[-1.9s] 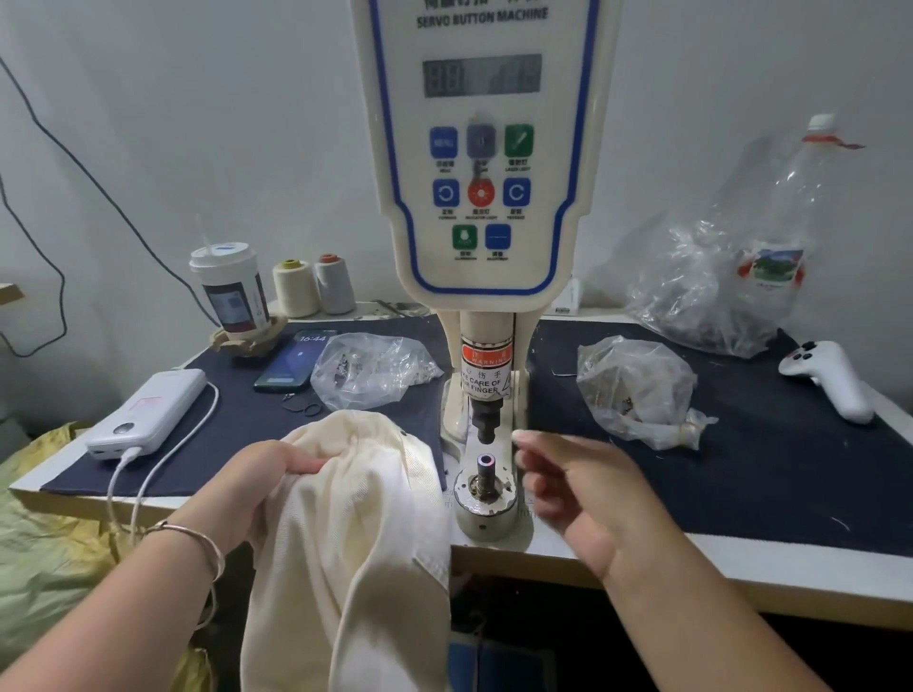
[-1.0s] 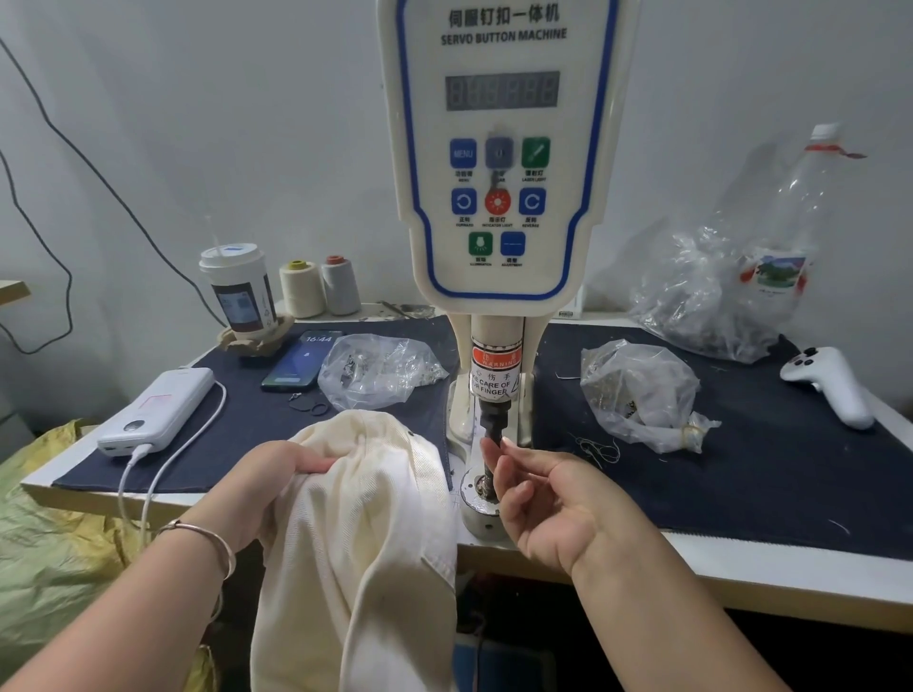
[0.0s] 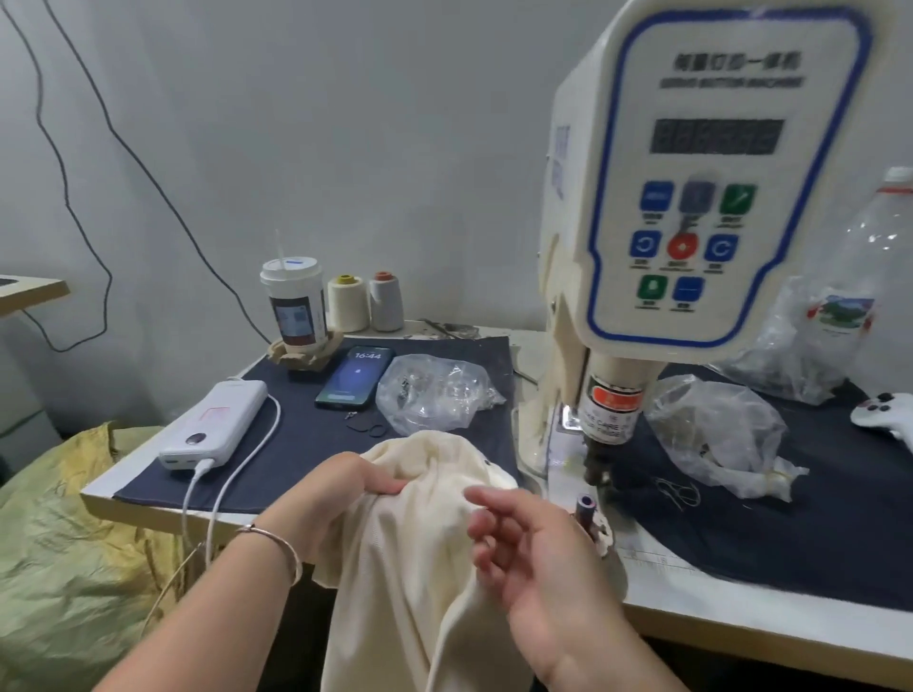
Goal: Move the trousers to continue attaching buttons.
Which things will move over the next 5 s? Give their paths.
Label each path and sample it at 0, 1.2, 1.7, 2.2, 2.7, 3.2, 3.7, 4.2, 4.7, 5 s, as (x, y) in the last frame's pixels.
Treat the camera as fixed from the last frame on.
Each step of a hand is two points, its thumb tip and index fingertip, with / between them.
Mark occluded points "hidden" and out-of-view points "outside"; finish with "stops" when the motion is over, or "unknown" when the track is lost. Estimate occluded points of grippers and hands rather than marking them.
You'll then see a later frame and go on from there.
cream trousers: (414, 571) (432, 563) (422, 562) (424, 563) (422, 563) (413, 593) (454, 583) (450, 585) (450, 590) (463, 622)
small metal button backing: hidden hidden hidden hidden hidden (394, 422) (627, 495) (586, 490) (587, 502) (587, 502)
left hand: (407, 495)/(396, 491) (405, 488)/(390, 488) (410, 487)/(401, 485) (407, 493)/(397, 490) (405, 492)/(397, 492) (401, 502)/(411, 499) (429, 498)/(437, 497) (430, 500)/(433, 494) (432, 497)/(431, 491) (439, 546)/(448, 516)
right hand: (470, 496)/(459, 500) (412, 410)/(417, 400) (423, 398)/(425, 394) (418, 394)/(416, 391) (423, 379)/(418, 382) (394, 421)/(392, 431) (622, 501)/(632, 508) (580, 492)/(597, 494) (595, 499)/(592, 494) (664, 574)/(667, 588)

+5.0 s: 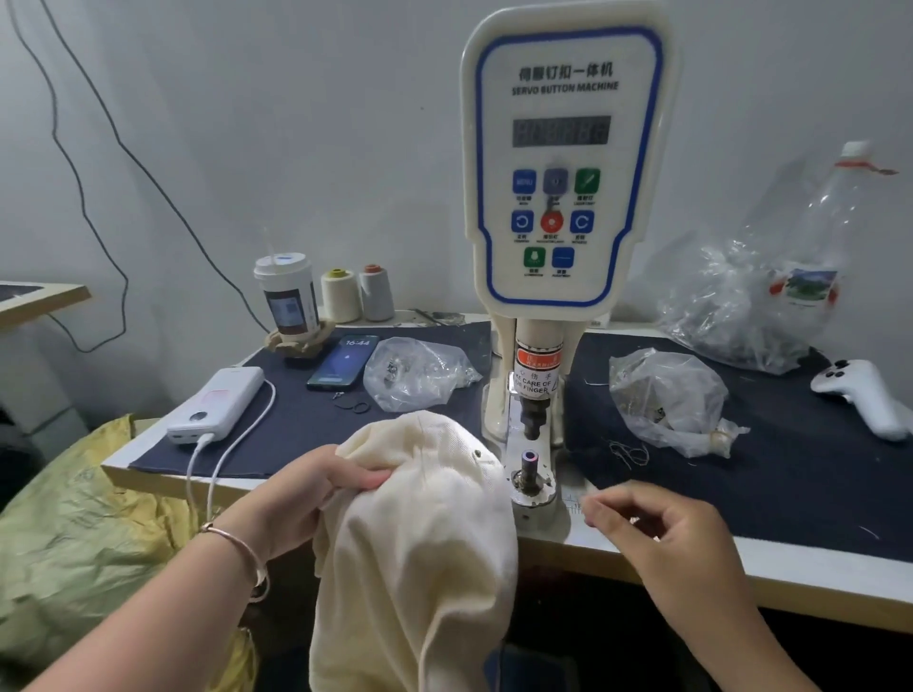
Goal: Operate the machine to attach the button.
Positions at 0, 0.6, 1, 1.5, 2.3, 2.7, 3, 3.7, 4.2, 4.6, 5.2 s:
cream trousers: (417, 556) outside (548, 603) (523, 556) (530, 551) (524, 549) (520, 559) (517, 563) (518, 563) (530, 570) outside
small metal button cap: hidden hidden hidden hidden hidden hidden hidden hidden (529, 454) (532, 474) outside
left hand: (394, 491)/(410, 472) (508, 641)/(528, 606) (509, 523)/(510, 540) (499, 438)/(514, 452) (489, 478)/(497, 470) (483, 482)/(483, 476) (481, 481)/(474, 484) (474, 476)/(473, 472) (477, 471)/(474, 474) (475, 505)/(485, 513) (585, 552)/(613, 579)
right hand: (581, 508)/(578, 516) outside/(556, 634) (579, 492)/(554, 506) (561, 445)/(541, 442) (559, 436)/(556, 469) (563, 425)/(563, 447) (568, 431)/(575, 446) (573, 434)/(587, 457) (575, 431)/(586, 452) (577, 478)/(574, 483) (575, 597)/(586, 552)

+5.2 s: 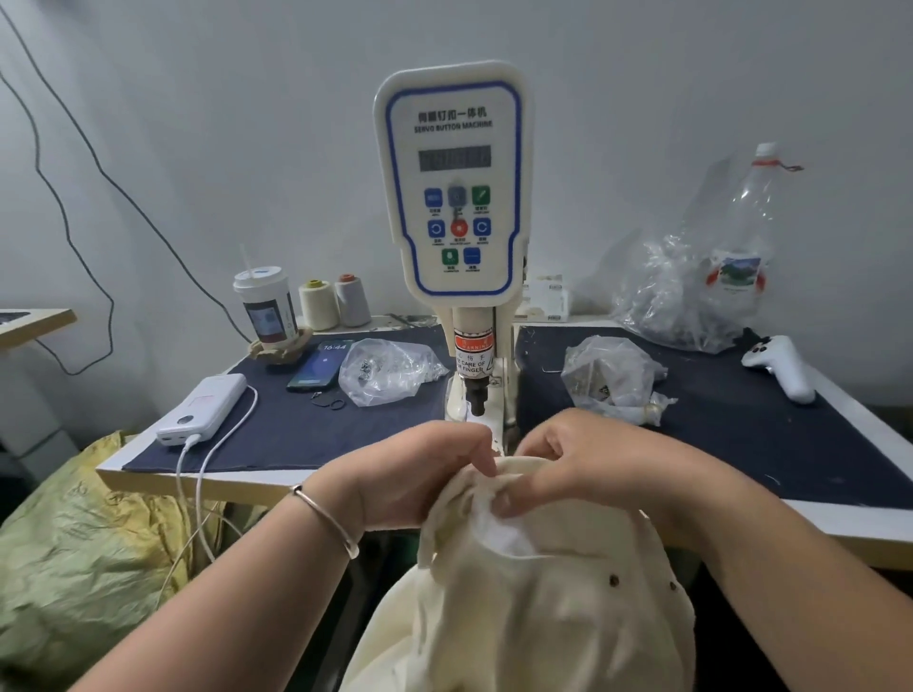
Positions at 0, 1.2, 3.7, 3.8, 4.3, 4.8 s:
cream trousers: (542, 599) (621, 623) (400, 515) (382, 500) (390, 502) (396, 503)
left hand: (492, 485)/(524, 511) (498, 472)/(536, 429) (356, 452)/(375, 451) (331, 442)/(372, 432) unknown
right hand: (483, 518)/(506, 494) (621, 578)/(620, 557) (621, 393)/(601, 394) (631, 393)/(610, 387) unknown

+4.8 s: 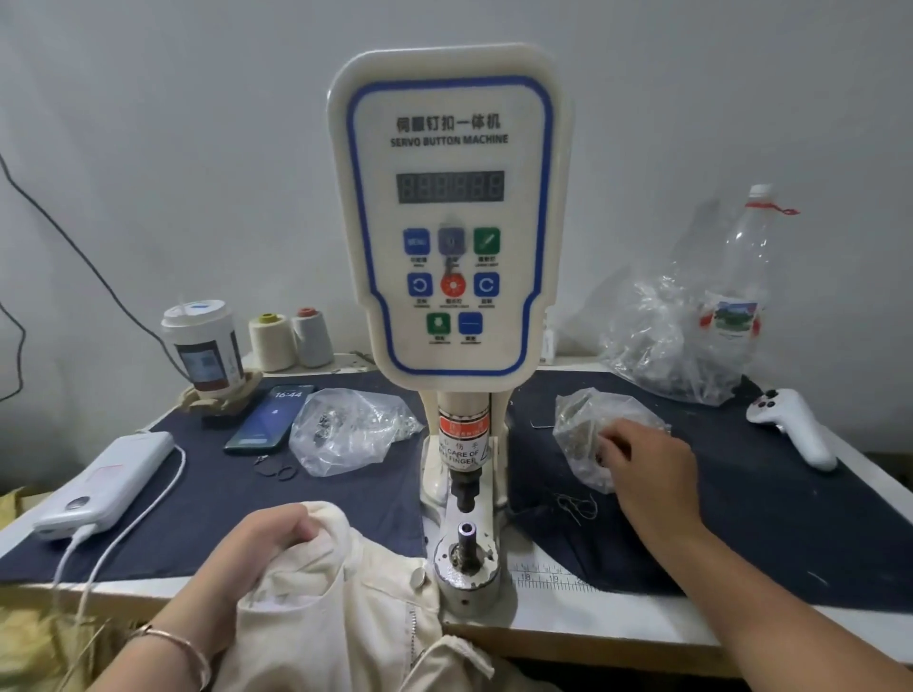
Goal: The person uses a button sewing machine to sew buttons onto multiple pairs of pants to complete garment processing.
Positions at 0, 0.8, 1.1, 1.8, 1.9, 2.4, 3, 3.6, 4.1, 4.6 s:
cream trousers: (357, 628) (359, 662) (359, 658) (355, 663) (355, 664) (348, 656) (317, 603) (313, 598) (313, 604) (305, 602)
left hand: (321, 537)/(323, 544) (313, 531)/(313, 552) (315, 536)/(314, 553) (314, 537)/(310, 553) (312, 535)/(309, 553) (317, 539)/(314, 550) (327, 518)/(310, 535) (321, 519)/(327, 533) (329, 519)/(313, 538) (318, 524)/(309, 538)
right hand: (605, 438)/(600, 448) (469, 520)/(468, 519) (478, 518)/(471, 506) (479, 518)/(476, 492) (475, 515)/(474, 493) (475, 574)/(465, 556) (327, 435)/(328, 432) (331, 429)/(331, 427) (332, 426)/(325, 428) (343, 433)/(348, 426)

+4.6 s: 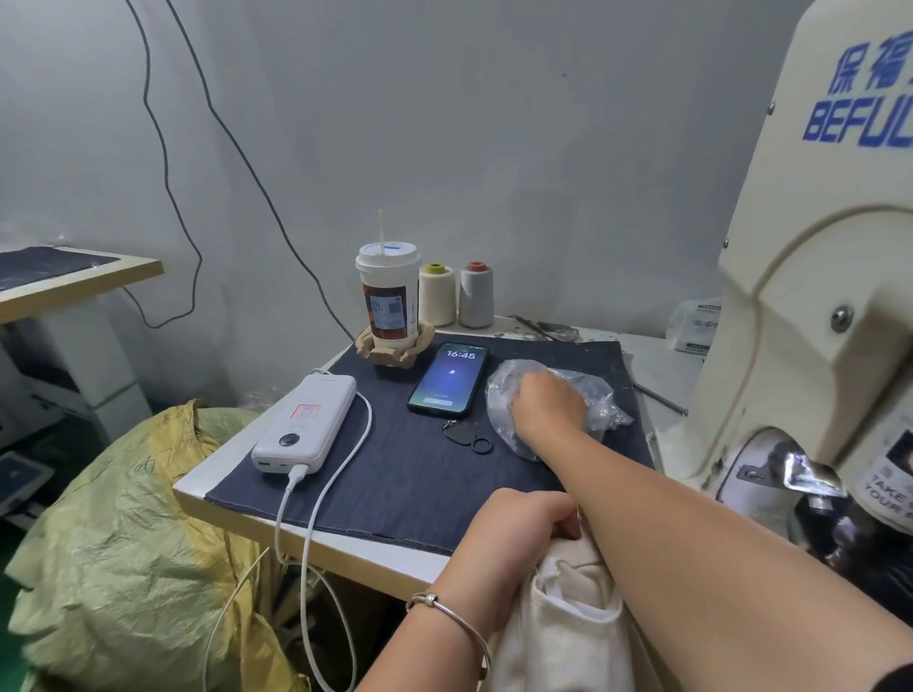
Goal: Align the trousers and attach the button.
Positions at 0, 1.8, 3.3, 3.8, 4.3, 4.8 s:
cream trousers: (573, 628) hidden outside outside outside outside

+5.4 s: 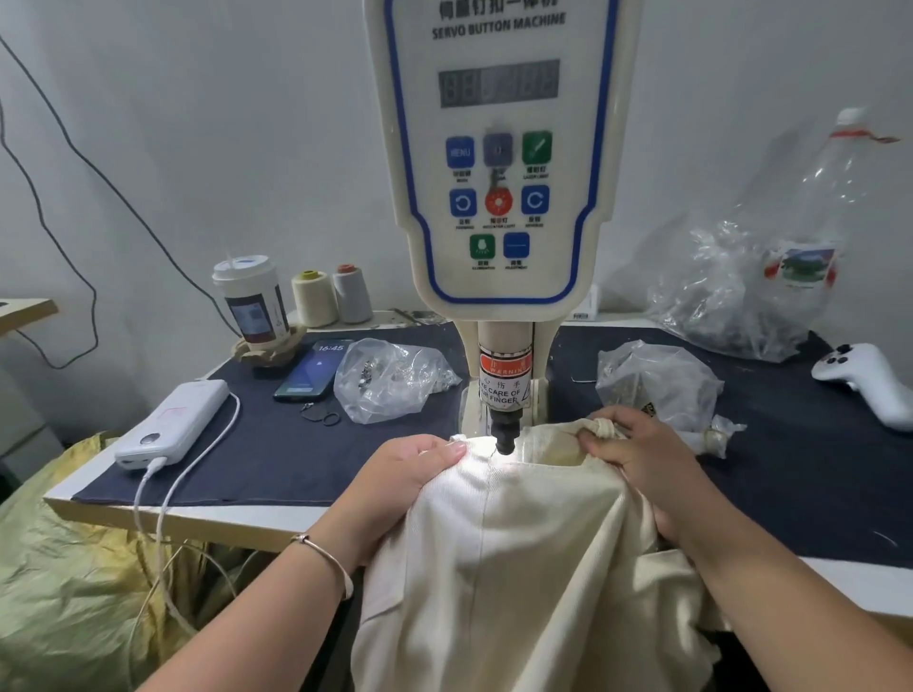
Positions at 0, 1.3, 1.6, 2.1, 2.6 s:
cream trousers: (525, 571) (530, 572) (527, 573) (535, 578) (531, 629)
small metal button cap: hidden hidden hidden (506, 470) (466, 552)
left hand: (467, 440)/(466, 471) (460, 459)/(435, 484) (457, 459)/(434, 488) (453, 459)/(430, 478) (421, 539)/(419, 552)
right hand: (573, 438)/(576, 431) (578, 452)/(581, 448) (578, 452)/(580, 446) (576, 453)/(581, 449) (573, 534)/(590, 522)

